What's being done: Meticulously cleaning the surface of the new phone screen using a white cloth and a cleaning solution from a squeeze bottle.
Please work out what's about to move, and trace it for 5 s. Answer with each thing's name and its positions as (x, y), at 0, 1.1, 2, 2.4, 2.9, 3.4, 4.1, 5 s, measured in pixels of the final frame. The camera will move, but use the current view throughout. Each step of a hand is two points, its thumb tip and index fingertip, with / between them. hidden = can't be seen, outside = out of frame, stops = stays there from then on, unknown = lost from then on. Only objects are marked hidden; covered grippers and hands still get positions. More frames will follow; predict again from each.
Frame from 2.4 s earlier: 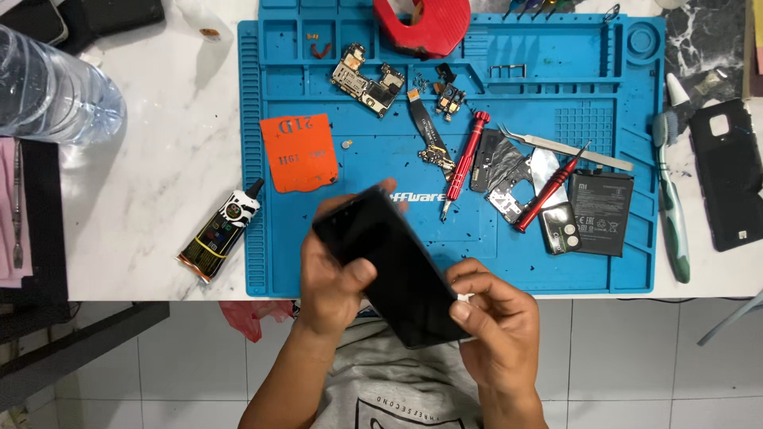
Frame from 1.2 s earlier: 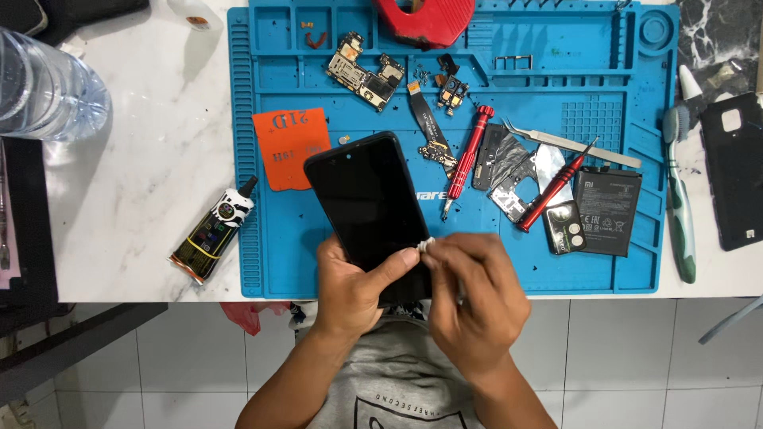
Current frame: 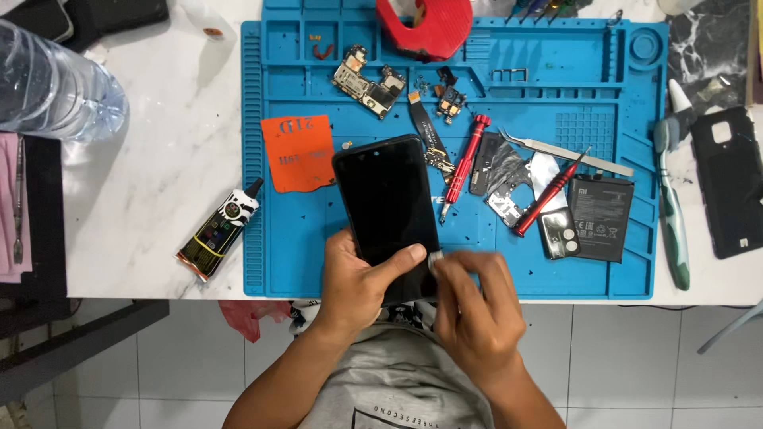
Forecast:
black phone with new screen: (389, 219) (376, 218) (370, 218) (370, 217) (372, 220) stops
small white cloth: (435, 259) (432, 308) (431, 295) (430, 283) (431, 287) (432, 284) (428, 269) (408, 203)
left hand: (423, 248)/(415, 228) (407, 248)/(396, 220) (404, 246)/(394, 221) (406, 246)/(394, 220) (409, 247)/(398, 226) (407, 246)/(395, 225) (415, 251)/(409, 234) (410, 249)/(403, 221)
right hand: (440, 265)/(439, 263) (444, 307)/(439, 307) (434, 300)/(433, 293) (434, 293)/(434, 280) (436, 303)/(437, 283) (439, 298)/(439, 279) (433, 290)/(434, 265) (414, 236)/(412, 206)

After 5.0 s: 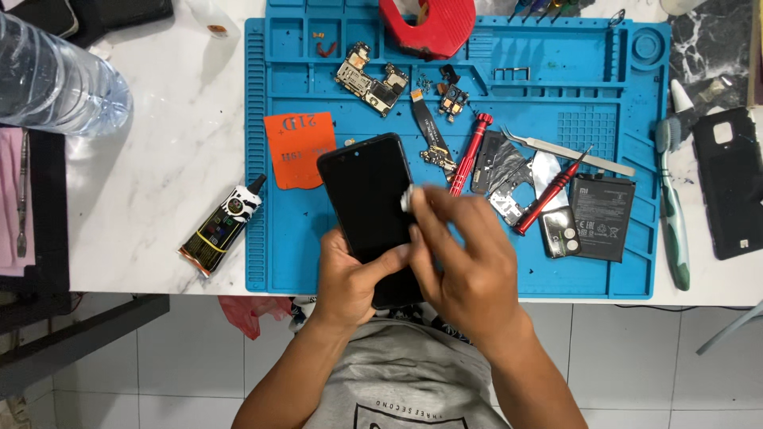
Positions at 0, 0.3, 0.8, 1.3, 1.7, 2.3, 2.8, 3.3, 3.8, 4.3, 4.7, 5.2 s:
black phone with new screen: (376, 219) (368, 215) (378, 239) (430, 290) (477, 309) (448, 273) (405, 282) stops
small white cloth: (409, 199) (432, 288) (461, 310) (555, 324) (533, 325) (485, 219) (439, 212) (456, 230) (454, 227) (459, 226) (465, 235) (474, 244)
left hand: (410, 245)/(403, 218) (402, 242)/(394, 222) (405, 261)/(397, 230) (309, 286)/(282, 230) (485, 319)/(490, 289) (456, 245)/(457, 231) (439, 233)/(444, 224) (436, 238)/(434, 220) (436, 240)/(433, 219) (430, 237)/(435, 219) (434, 237)/(438, 219) (435, 241)/(434, 222)
right hand: (415, 232)/(413, 202) (435, 299)/(437, 286) (435, 310)/(449, 283) (505, 321)/(513, 311) (486, 335)/(490, 304) (497, 227)/(500, 224) (442, 221)/(434, 228) (464, 251)/(456, 234) (469, 248)/(452, 231) (467, 238)/(450, 236) (476, 248)/(461, 248) (483, 266)/(473, 250)

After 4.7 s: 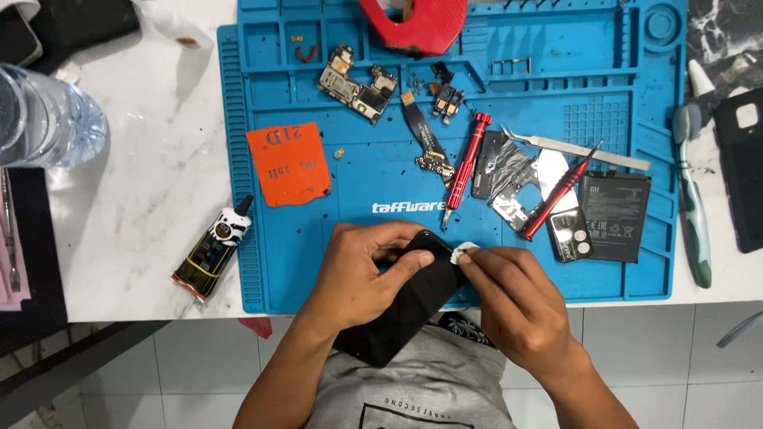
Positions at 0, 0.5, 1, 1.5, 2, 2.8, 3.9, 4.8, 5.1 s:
black phone with new screen: (401, 299) (402, 300) (409, 298) (412, 297) (399, 299) (390, 306) (393, 307) (406, 294) (420, 295)
small white cloth: (463, 253) (473, 259) (498, 244) (510, 247) (450, 239) (430, 246) (432, 228) (445, 234) (477, 250)
left hand: (430, 252)/(434, 232) (432, 255)/(431, 234) (428, 254)/(431, 237) (430, 253)/(433, 236) (431, 260)/(438, 236) (421, 259)/(430, 232) (430, 266)/(435, 224) (433, 270)/(436, 234) (432, 275)/(439, 251)
right hand: (475, 267)/(459, 266) (484, 281)/(473, 266) (515, 233)/(506, 217) (495, 242)/(506, 236) (457, 273)/(443, 254) (447, 279)/(420, 252) (441, 269)/(441, 238) (450, 255)/(461, 230) (488, 260)/(504, 214)

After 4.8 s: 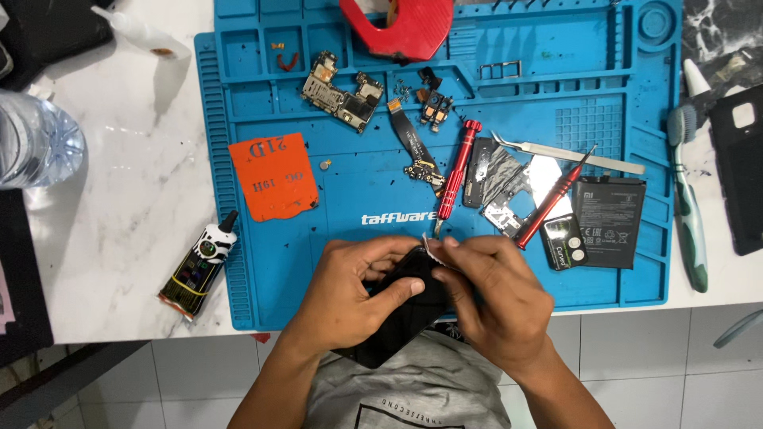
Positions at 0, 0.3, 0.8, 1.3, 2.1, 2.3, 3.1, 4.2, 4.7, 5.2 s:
black phone with new screen: (396, 310) (410, 310) (406, 317) (361, 365) (340, 344) (344, 346) (342, 344) (337, 347) stops
small white cloth: (434, 248) (467, 263) (564, 248) (457, 229) (662, 128) outside hidden hidden hidden hidden
translucent squeeze bottle: outside outside outside outside outside outside (502, 269) (469, 280) (467, 281) (643, 208)
left hand: (423, 284)/(426, 247) (422, 290)/(429, 264) (426, 290)/(428, 259) (358, 357)/(371, 310) (334, 318)/(340, 285) (333, 319)/(341, 283) (329, 315)/(333, 279) (329, 321)/(336, 285) stops
right hand: (439, 269)/(450, 245) (478, 273)/(494, 225) (585, 243)/(584, 247) (465, 231)/(461, 229) (672, 123)/(694, 146) outside (481, 315)/(509, 256) (472, 300)/(500, 290) (471, 299)/(500, 288) (640, 238)/(650, 175)

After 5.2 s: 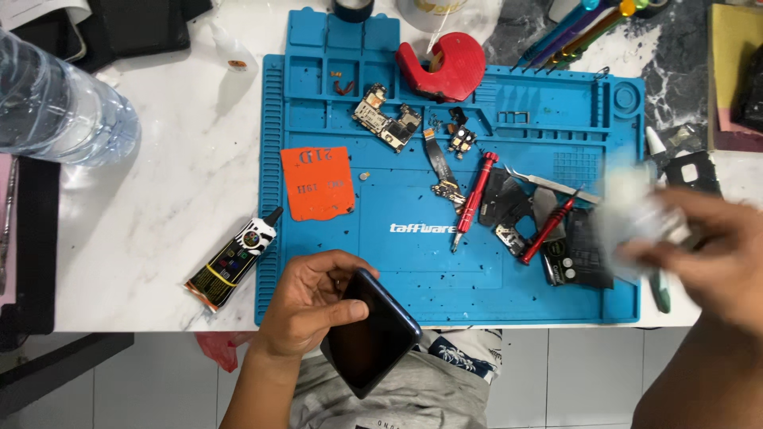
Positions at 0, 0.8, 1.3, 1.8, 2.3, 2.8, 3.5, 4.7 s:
black phone with new screen: (370, 332) (376, 332) (378, 333) (374, 339) (379, 343) (386, 347) (383, 344) (384, 324)
small white cloth: hidden (707, 70) (569, 205) (462, 257) (410, 277) (417, 289) (487, 251) (455, 236)
translucent squeeze bottle: (632, 223) (670, 40) stops
left hand: (367, 307)/(372, 278) (368, 307)/(374, 276) (368, 308)/(374, 279) (368, 316)/(377, 286) (387, 322)/(398, 292) (389, 334)/(399, 305) (389, 332)/(399, 302) (390, 298)/(387, 280)
right hand: (624, 254)/(629, 205) (705, 32)/(715, 35) (572, 221)/(593, 205) (470, 275)/(483, 238) (422, 295)/(419, 258) (431, 297)/(434, 288) (486, 265)/(488, 249) (459, 245)/(451, 225)

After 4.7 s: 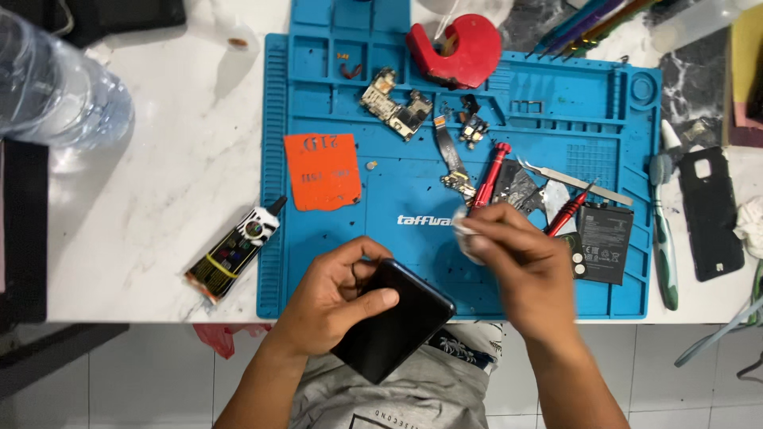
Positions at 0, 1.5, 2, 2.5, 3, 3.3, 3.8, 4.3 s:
black phone with new screen: (391, 321) (383, 318) (385, 314) (396, 307) (398, 305) (399, 298) (391, 295) (389, 294)
small white cloth: (465, 231) (404, 261) (419, 266) (492, 279) (445, 259) (427, 245) (426, 279) (425, 276)
left hand: (397, 294)/(394, 275) (408, 282)/(408, 273) (402, 280)/(403, 269) (394, 272)/(397, 258) (407, 270)/(411, 246) (412, 252)/(417, 238) (405, 250)/(412, 240) (401, 249)/(407, 239)
right hand: (468, 241)/(461, 219) (427, 291)/(411, 266) (451, 292)/(424, 268) (500, 296)/(493, 279) (427, 277)/(441, 247) (429, 256)/(426, 241) (430, 296)/(426, 281) (433, 298)/(425, 280)

